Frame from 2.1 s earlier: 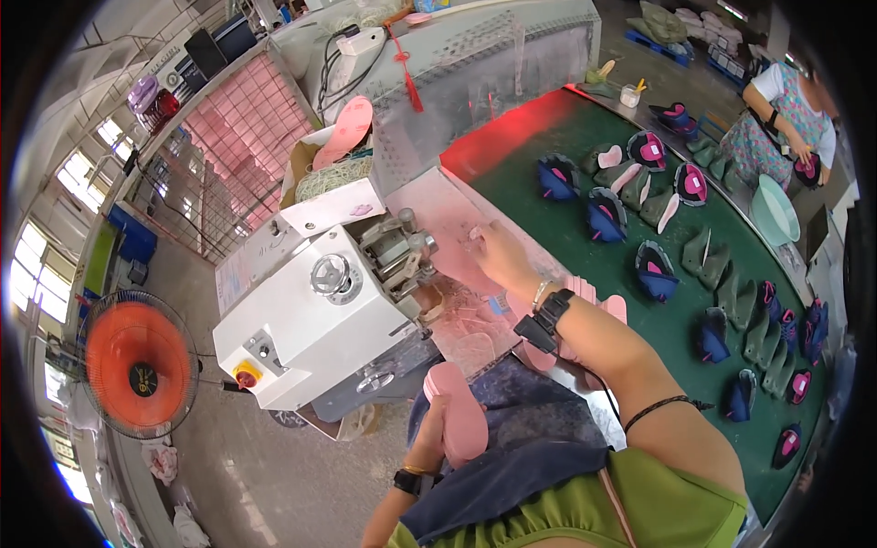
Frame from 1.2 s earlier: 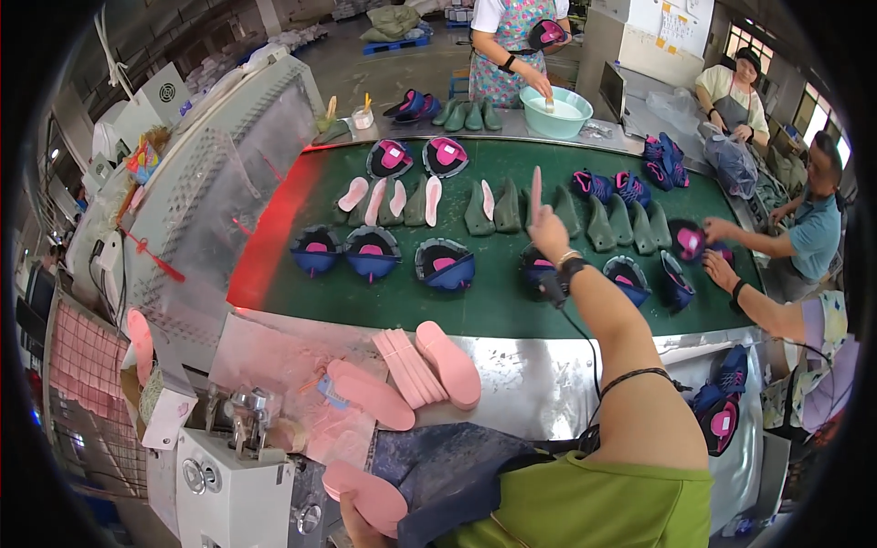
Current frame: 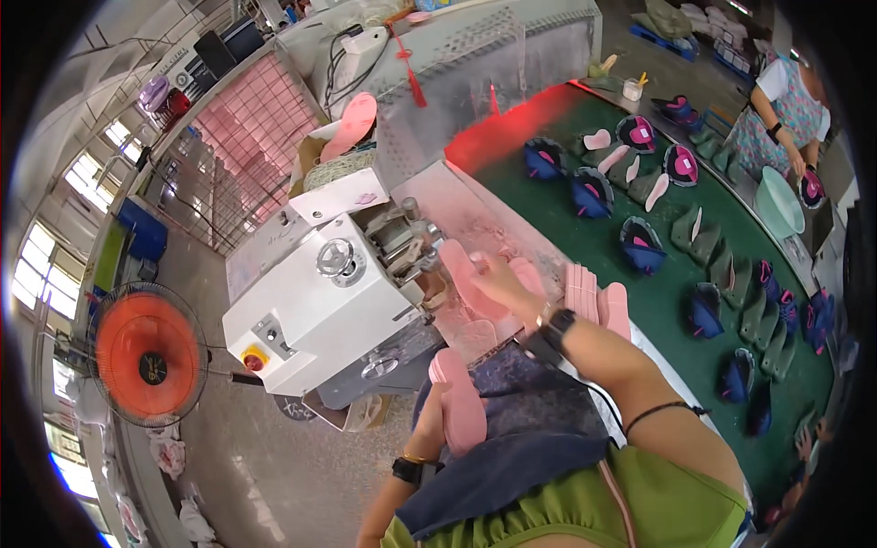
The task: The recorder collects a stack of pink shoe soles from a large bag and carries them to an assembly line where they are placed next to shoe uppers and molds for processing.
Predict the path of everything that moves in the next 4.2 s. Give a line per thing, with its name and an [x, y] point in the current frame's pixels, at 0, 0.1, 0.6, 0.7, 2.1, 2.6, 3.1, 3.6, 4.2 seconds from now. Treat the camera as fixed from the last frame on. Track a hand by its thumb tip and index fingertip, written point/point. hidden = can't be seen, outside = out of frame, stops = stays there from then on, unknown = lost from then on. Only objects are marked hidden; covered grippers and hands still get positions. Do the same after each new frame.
stack of pink insoles: [459, 400] [461, 397] [448, 401] [446, 403] [463, 374] [463, 392] [455, 404] [439, 409] [464, 397]
pink insole: [469, 278] [468, 258] [452, 242] [451, 229] [715, 242] stops
pink insole: hidden hidden hidden hidden hidden [490, 325] [461, 227] [455, 211] [752, 278]
left hand: [447, 378]/[470, 380] [450, 382]/[474, 385] [437, 386]/[464, 393] [433, 388]/[459, 392] [463, 364]/[472, 357] [445, 364]/[470, 364] [444, 388]/[468, 389] [425, 391]/[448, 395] [457, 384]/[471, 376]
right hand: [475, 277]/[474, 265] [463, 242]/[466, 246] [457, 240]/[466, 235] [447, 237]/[457, 236] [505, 340]/[507, 329] [501, 330]/[500, 320] [475, 253]/[480, 238] [453, 222]/[457, 228] [741, 288]/[746, 287]

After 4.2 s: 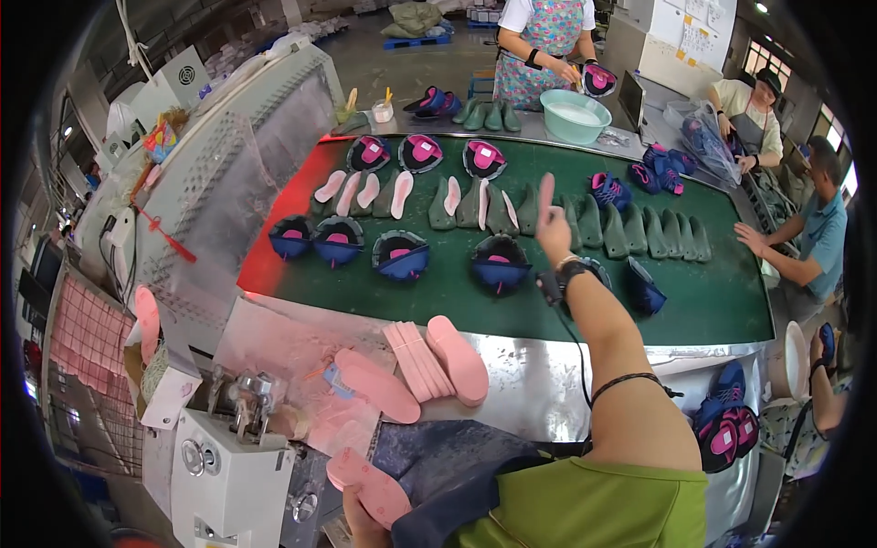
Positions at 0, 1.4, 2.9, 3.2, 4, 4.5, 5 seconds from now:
stack of pink insoles: [370, 488] [374, 507] [376, 481] [374, 487] [377, 508] [368, 516] [369, 506]
pink insole: [545, 201] [522, 225] stops
pink insole: hidden [268, 407] [575, 213] [552, 218] stops
pink insole: hidden hidden hidden hidden [273, 415] [265, 393] [413, 246]
left hand: [354, 484]/[363, 469] [353, 502]/[373, 485] [363, 474]/[377, 465] [367, 485]/[372, 471] [352, 500]/[375, 486] [340, 511]/[360, 497] [346, 500]/[363, 490]
right hand: [544, 215]/[549, 209] [293, 383]/[298, 375] [562, 230]/[564, 222] [378, 380]/[381, 369] [303, 379]/[301, 369] [278, 375]/[289, 373] [410, 265]/[408, 265]

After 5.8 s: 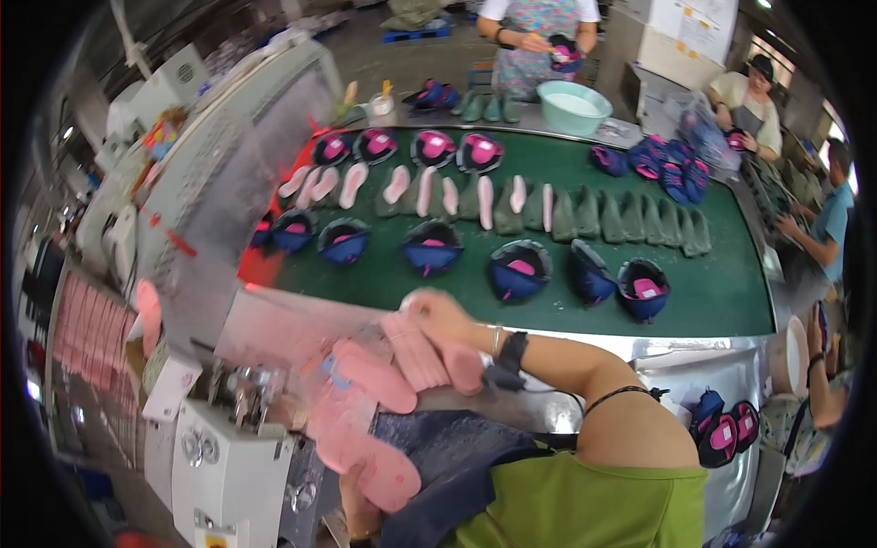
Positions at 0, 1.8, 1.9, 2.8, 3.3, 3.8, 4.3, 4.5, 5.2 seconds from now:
stack of pink insoles: [370, 466] [367, 485] [370, 478] [361, 467] [364, 493] [358, 502] [369, 485] [370, 481] [380, 472]
pink insole: hidden [511, 211] [547, 205] hidden hidden hidden [552, 200] stops
pink insole: hidden hidden hidden [341, 434] [282, 369] [267, 361] [529, 209] [594, 215] [583, 218]
left hand: [359, 467]/[367, 453] [352, 471]/[372, 461] [351, 471]/[371, 461] [339, 458]/[357, 448] [341, 484]/[362, 471] [339, 495]/[353, 484] [349, 474]/[366, 465] [355, 470]/[367, 461] [361, 464]/[370, 456]
right hand: [415, 315]/[417, 314] [522, 225]/[530, 218] [538, 223]/[547, 214] [361, 432]/[362, 427] [303, 357]/[304, 344] [273, 355]/[283, 348] [521, 224]/[528, 223] [595, 233]/[597, 226] [371, 442]/[378, 438]

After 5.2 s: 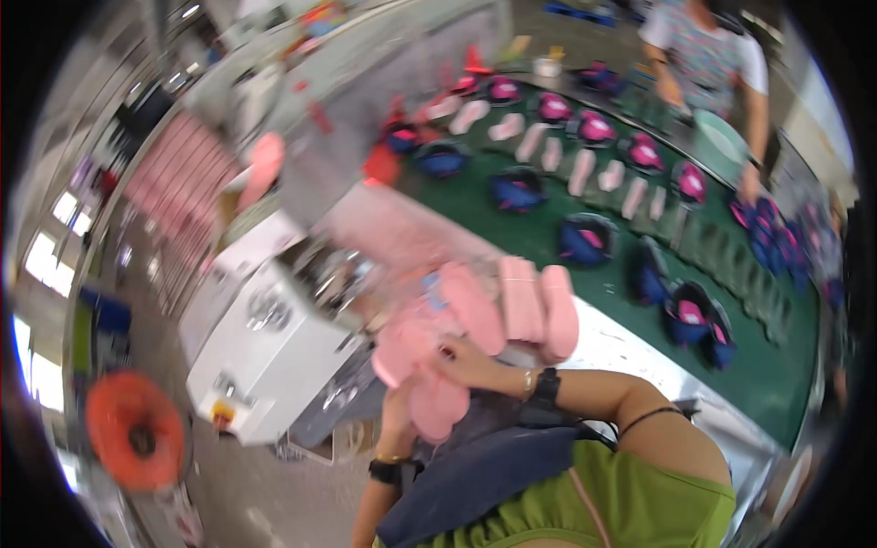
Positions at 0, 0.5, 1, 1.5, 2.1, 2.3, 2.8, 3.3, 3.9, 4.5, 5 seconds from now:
stack of pink insoles: [425, 390] [403, 421] [394, 426] [409, 406] [430, 394] [410, 389] [426, 410] [393, 378] [412, 369] [407, 367] [408, 377]
pink insole: [428, 349] [372, 277] [356, 264] [594, 197] hidden hidden hidden hidden hidden hidden hidden
pink insole: [260, 169] [260, 169] [260, 169] [260, 169] [260, 169] [260, 169] [254, 170] [276, 270] [411, 377] [404, 373] [409, 382]
left hand: [411, 377]/[419, 373] [382, 403]/[413, 401] [374, 413]/[394, 409] [393, 386]/[419, 387] [417, 374]/[437, 375] [411, 375]/[428, 379] [415, 385]/[443, 398] [369, 350]/[412, 357] [406, 342]/[424, 344] [404, 342]/[408, 346] [413, 352]/[408, 356]
right hand: [430, 357]/[435, 357] [380, 268]/[387, 251] [365, 259]/[373, 265] [589, 207]/[595, 206] [607, 188]/[609, 177] [386, 166]/[380, 147] [277, 137]/[280, 130] [388, 252]/[377, 243] [468, 396]/[462, 388] [432, 388]/[429, 352] [437, 408]/[428, 360]

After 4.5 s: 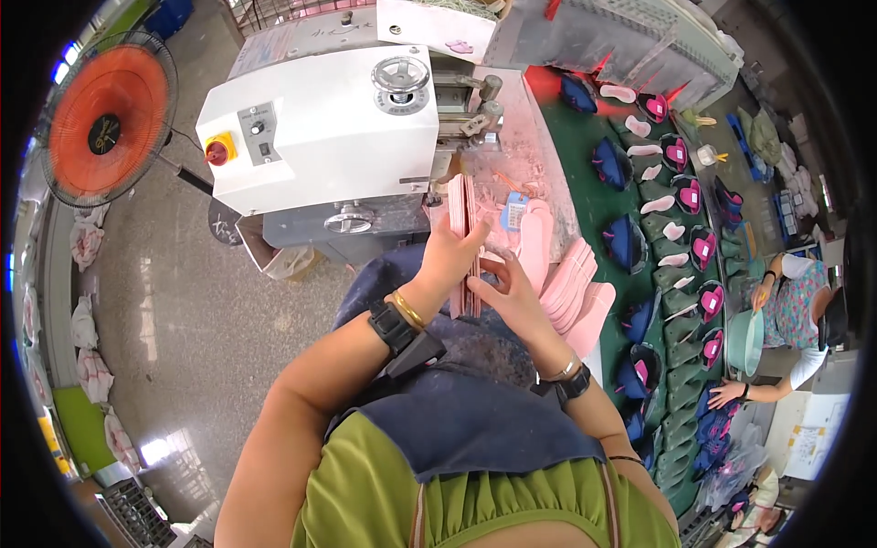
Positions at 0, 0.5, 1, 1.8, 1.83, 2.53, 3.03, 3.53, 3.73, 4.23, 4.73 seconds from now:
stack of pink insoles: [460, 244] [453, 253] [451, 255] [447, 264] [448, 263] [437, 274] [431, 281] [424, 281] [420, 286] [409, 294] [373, 297]
pink insole: [474, 247] [467, 258] [465, 256] [459, 269] [459, 268] [461, 277] [459, 278] [455, 257] [499, 221] [507, 136] [498, 111]
left hand: [482, 221]/[476, 228] [485, 236]/[464, 235] [482, 241]/[462, 234] [469, 238]/[468, 255] [469, 237]/[469, 255] [456, 253]/[464, 265] [442, 261]/[452, 265] [430, 254]/[440, 259] [419, 258]/[436, 265] [406, 266]/[420, 272] [359, 273]/[377, 279]
right hand: [474, 282]/[487, 248] [462, 302]/[479, 255] [456, 305]/[473, 259] [451, 301]/[468, 261] [451, 300]/[468, 262] [460, 310]/[468, 268] [468, 314]/[466, 283] [481, 278]/[483, 270] [518, 247]/[514, 240] [519, 181]/[518, 179] [466, 129]/[457, 135]

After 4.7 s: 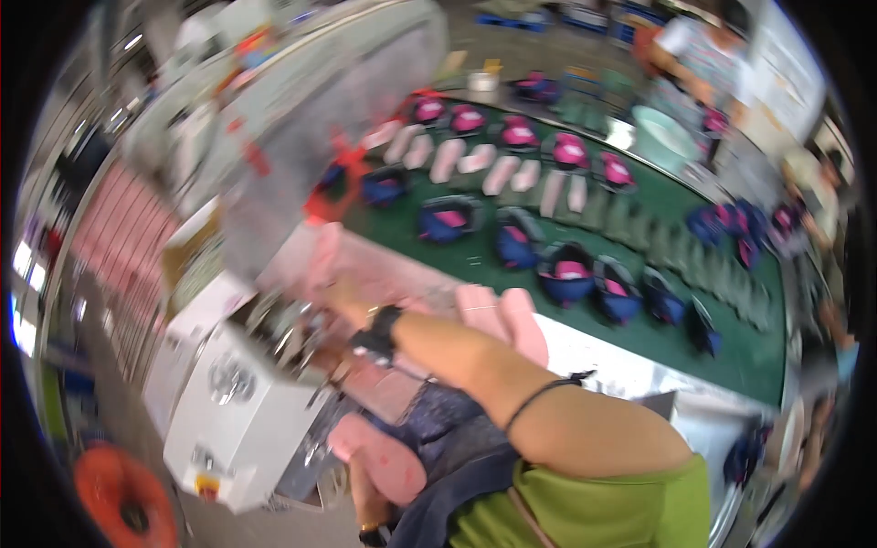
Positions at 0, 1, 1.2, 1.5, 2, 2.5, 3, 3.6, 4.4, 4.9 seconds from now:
stack of pink insoles: [380, 456] [418, 423] [429, 419] [400, 450] [398, 441] [394, 451] [421, 435] [421, 424] [413, 443] [415, 443]
pink insole: [323, 260] hidden hidden hidden hidden hidden [635, 216] stops
pink insole: hidden hidden [417, 377] [384, 321] [375, 299] [407, 212] [693, 260] hidden hidden hidden
left hand: [356, 453]/[371, 443] [407, 417]/[417, 407] [415, 401]/[421, 394] [380, 432]/[401, 422] [378, 427]/[403, 413] [375, 438]/[400, 429] [404, 416]/[423, 407] [418, 410]/[428, 398] [421, 429]/[427, 419] [420, 431]/[421, 424]
right hand: [318, 298]/[318, 306] [534, 268]/[529, 264] [441, 385]/[441, 383] [381, 311]/[383, 308] [383, 277]/[387, 259] [408, 239]/[410, 240] [687, 269]/[690, 270] [444, 434]/[435, 389] [449, 435]/[425, 408] [446, 435]/[428, 403]

